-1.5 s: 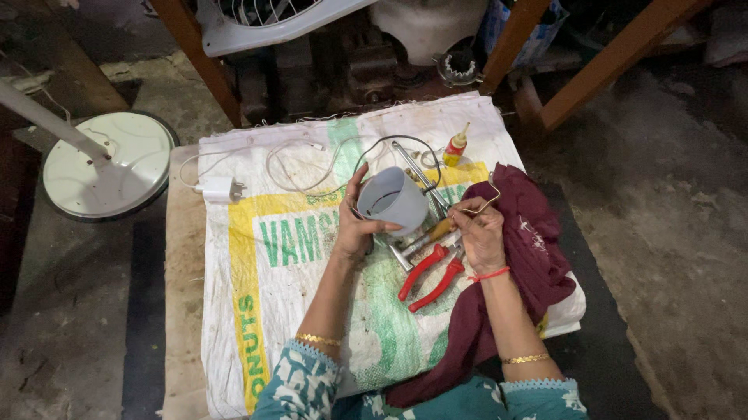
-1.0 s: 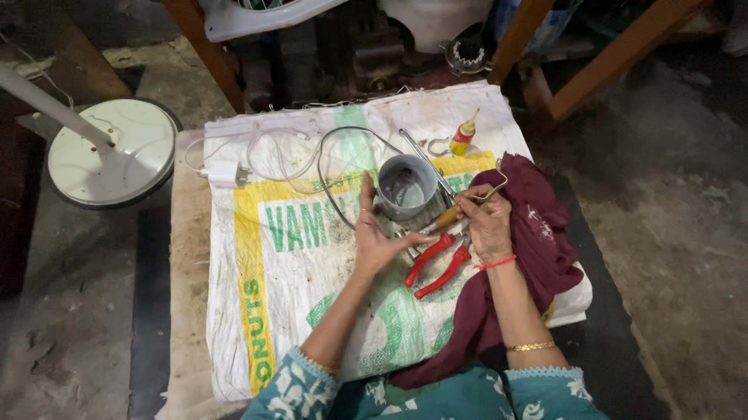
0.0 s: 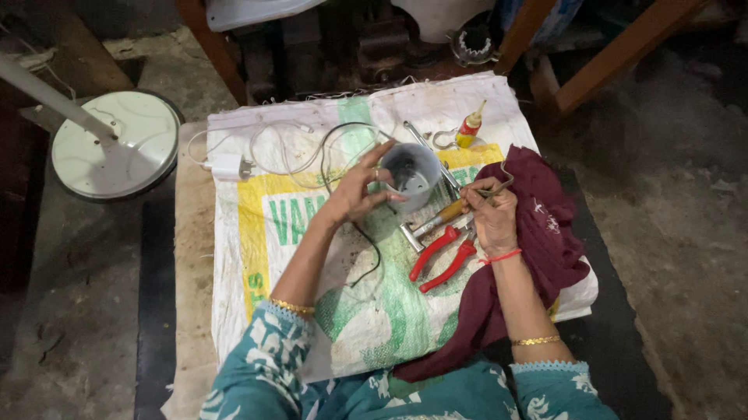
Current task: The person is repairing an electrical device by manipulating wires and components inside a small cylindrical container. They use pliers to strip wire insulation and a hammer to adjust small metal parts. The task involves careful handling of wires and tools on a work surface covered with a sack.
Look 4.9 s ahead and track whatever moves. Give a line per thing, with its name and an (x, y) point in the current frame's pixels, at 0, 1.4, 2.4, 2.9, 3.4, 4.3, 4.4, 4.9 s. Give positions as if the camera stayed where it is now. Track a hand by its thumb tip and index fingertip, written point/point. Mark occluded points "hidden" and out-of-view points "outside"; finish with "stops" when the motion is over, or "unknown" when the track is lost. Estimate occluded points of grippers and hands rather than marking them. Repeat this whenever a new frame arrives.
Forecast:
gray cylindrical housing: (409, 177) (411, 167) (423, 167) (428, 165) (386, 156) (384, 149) (383, 148) (387, 154)
bent metal strip: (501, 186) (504, 181) (498, 180) (490, 187) (489, 185) (415, 160) (412, 164) (450, 172)
black electrical cord: (324, 169) (329, 170) (327, 151) (329, 163) (335, 176) stops
left hand: (400, 201)/(396, 189) (387, 173)/(390, 183) (424, 205)/(388, 154) (431, 199)/(405, 128) (369, 166)/(376, 155) (351, 153)/(385, 147) (352, 153)/(382, 147) (360, 162)/(382, 150)
right hand: (472, 194)/(473, 190) (472, 190)/(472, 186) (461, 191)/(460, 189) (452, 196)/(455, 190) (461, 188)/(452, 189) (404, 165)/(422, 151) (400, 167)/(419, 154) (442, 170)/(451, 156)

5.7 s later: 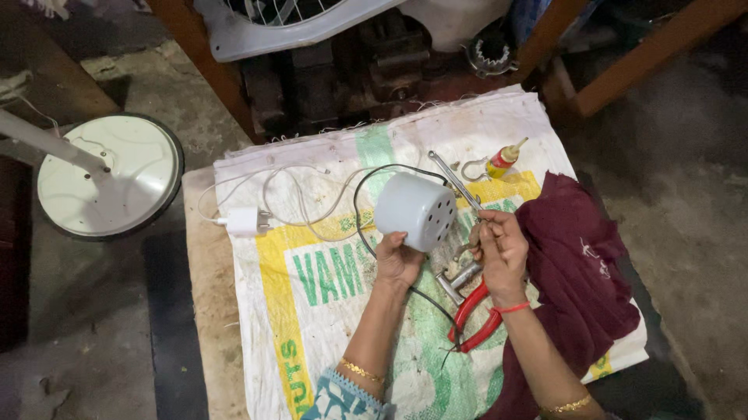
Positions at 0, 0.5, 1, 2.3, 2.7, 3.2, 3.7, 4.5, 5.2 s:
gray cylindrical housing: (415, 211) (427, 228) (398, 204) (396, 193) (396, 192) (395, 192) (396, 192) (393, 183) (390, 181)
bent metal strip: (475, 241) (481, 254) hidden hidden hidden hidden (494, 203) stops
long metal socket wrench: (456, 182) (456, 182) (456, 182) (456, 182) (456, 182) (454, 177) (506, 171) (472, 187) (510, 174)
curved metal hook clamp: (473, 170) (473, 170) (473, 170) (473, 170) (473, 170) (473, 170) (473, 170) (450, 176) (450, 215)
black electrical cord: (358, 222) (333, 230) (316, 228) stops
left hand: (403, 234)/(407, 210) (433, 265)/(427, 215) (407, 241)/(383, 172) (410, 231)/(368, 170) (411, 226)/(371, 170) (414, 227)/(372, 169) (414, 227)/(373, 170) (407, 219)/(364, 165) (407, 217)/(361, 166)
right hand: (482, 227)/(481, 215) (484, 231)/(479, 221) (496, 202)/(487, 189) (466, 198)/(459, 183) (481, 196)/(479, 179) (471, 204)/(474, 200) (527, 188)/(528, 186) (503, 206)/(500, 190) (541, 188)/(545, 184)

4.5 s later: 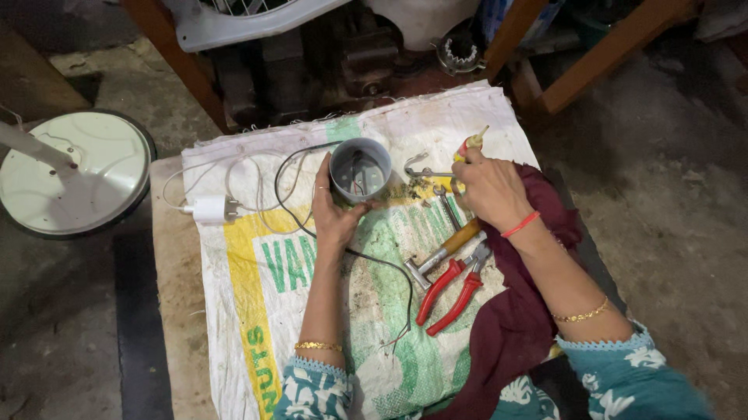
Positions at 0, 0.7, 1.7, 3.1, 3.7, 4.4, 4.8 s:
long metal socket wrench: (436, 174) (469, 160) (466, 183) stops
curved metal hook clamp: (416, 165) (415, 201) (415, 201) (418, 211) (418, 214) (419, 211) (418, 204)
small metal bolt: hidden hidden hidden hidden hidden (407, 219) (375, 214)
left hand: (374, 207)/(331, 154) (374, 204)/(328, 155) (366, 217)/(335, 193) (414, 245)/(396, 225) (410, 235)/(405, 214) (403, 223)/(402, 213) (374, 222)/(371, 204)
right hand: (466, 191)/(462, 176) (499, 172)/(502, 168) (443, 205)/(418, 186) (431, 228)/(430, 212) (426, 223)/(428, 210) (427, 226)/(430, 210) (442, 202)/(442, 188)

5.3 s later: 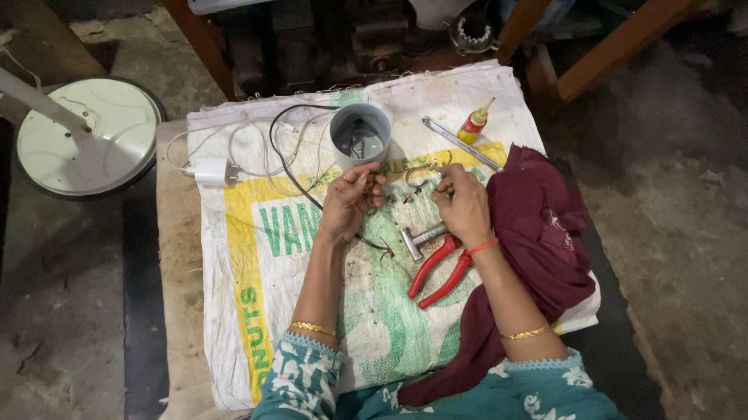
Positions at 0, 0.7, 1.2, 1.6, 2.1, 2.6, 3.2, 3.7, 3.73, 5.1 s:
small metal bolt: (376, 175) (399, 196) (391, 183) (400, 179) (409, 176) stops
left hand: (367, 177)/(377, 167) (396, 199)/(397, 194) (388, 183)/(390, 186) (393, 181)/(395, 179) (406, 175)/(408, 181) stops
right hand: (436, 193)/(444, 173) (407, 201)/(419, 182) (435, 168)/(445, 142) (438, 162)/(448, 140) (418, 182)/(417, 171) (417, 185)/(416, 172) stops

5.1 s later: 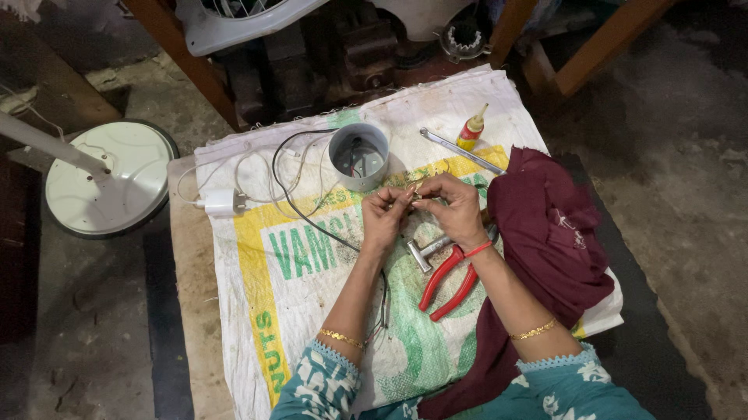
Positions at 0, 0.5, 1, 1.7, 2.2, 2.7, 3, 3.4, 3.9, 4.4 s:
left hand: (408, 191)/(411, 198) (406, 191)/(410, 199) (406, 192)/(408, 200) (405, 191)/(409, 197) (406, 190)/(409, 197) (406, 190)/(409, 196) (406, 191)/(410, 196) (406, 190)/(409, 198) (406, 190)/(409, 198) (409, 180)/(412, 183)
right hand: (417, 203)/(420, 192) (415, 198)/(417, 191) (413, 202)/(422, 201) (413, 200)/(420, 196) (412, 200)/(421, 198) (413, 203)/(420, 193) (415, 199)/(421, 195) (413, 201)/(421, 196) (416, 197)/(422, 198) (464, 171)/(456, 183)

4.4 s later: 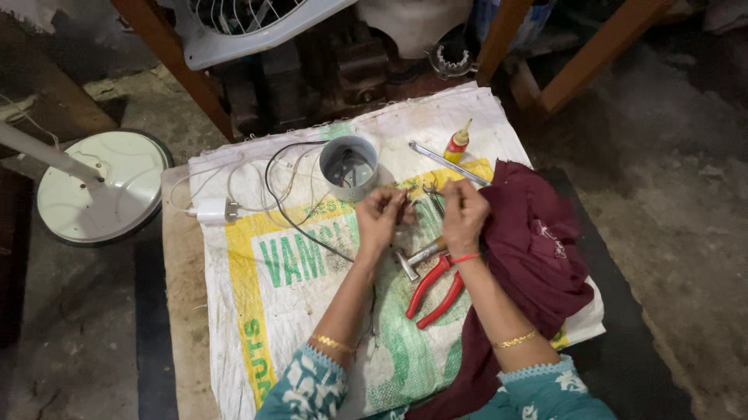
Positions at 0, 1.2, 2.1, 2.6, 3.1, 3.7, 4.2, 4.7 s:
left hand: (398, 193)/(401, 196) (398, 166)/(404, 150) (366, 206)/(365, 204) (387, 228)/(378, 205) (388, 231)/(390, 217) (388, 224)/(386, 213) stops
right hand: (451, 184)/(443, 196) (469, 178)/(453, 189) (406, 171)/(409, 165) (405, 234)/(400, 217) (407, 227)/(413, 218) (432, 167)/(428, 165) (414, 174)/(423, 171) (412, 209)/(412, 199)

